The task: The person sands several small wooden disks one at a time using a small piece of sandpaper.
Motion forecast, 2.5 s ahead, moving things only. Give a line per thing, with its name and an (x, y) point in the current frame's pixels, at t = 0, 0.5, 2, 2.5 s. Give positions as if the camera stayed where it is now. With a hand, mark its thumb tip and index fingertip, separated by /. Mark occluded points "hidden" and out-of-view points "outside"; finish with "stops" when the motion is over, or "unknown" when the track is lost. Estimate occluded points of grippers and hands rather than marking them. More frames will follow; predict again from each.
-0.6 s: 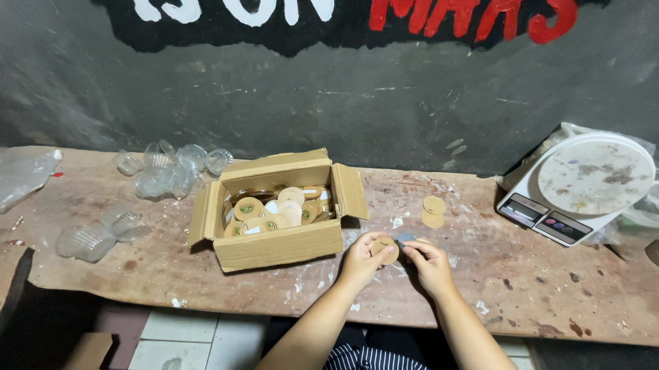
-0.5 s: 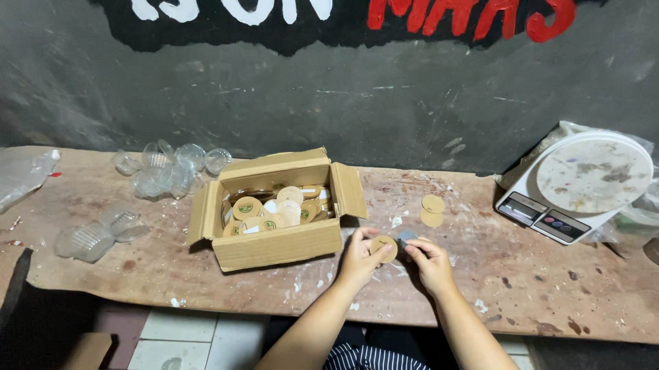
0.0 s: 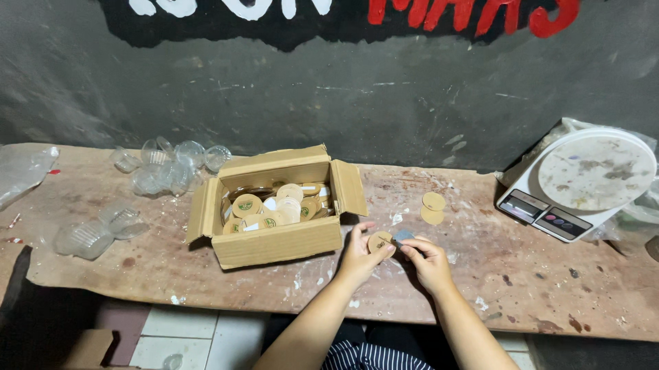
left hand: (392, 247)/(373, 224) (389, 238)/(384, 233) (392, 249)/(390, 241) (387, 239)/(385, 241)

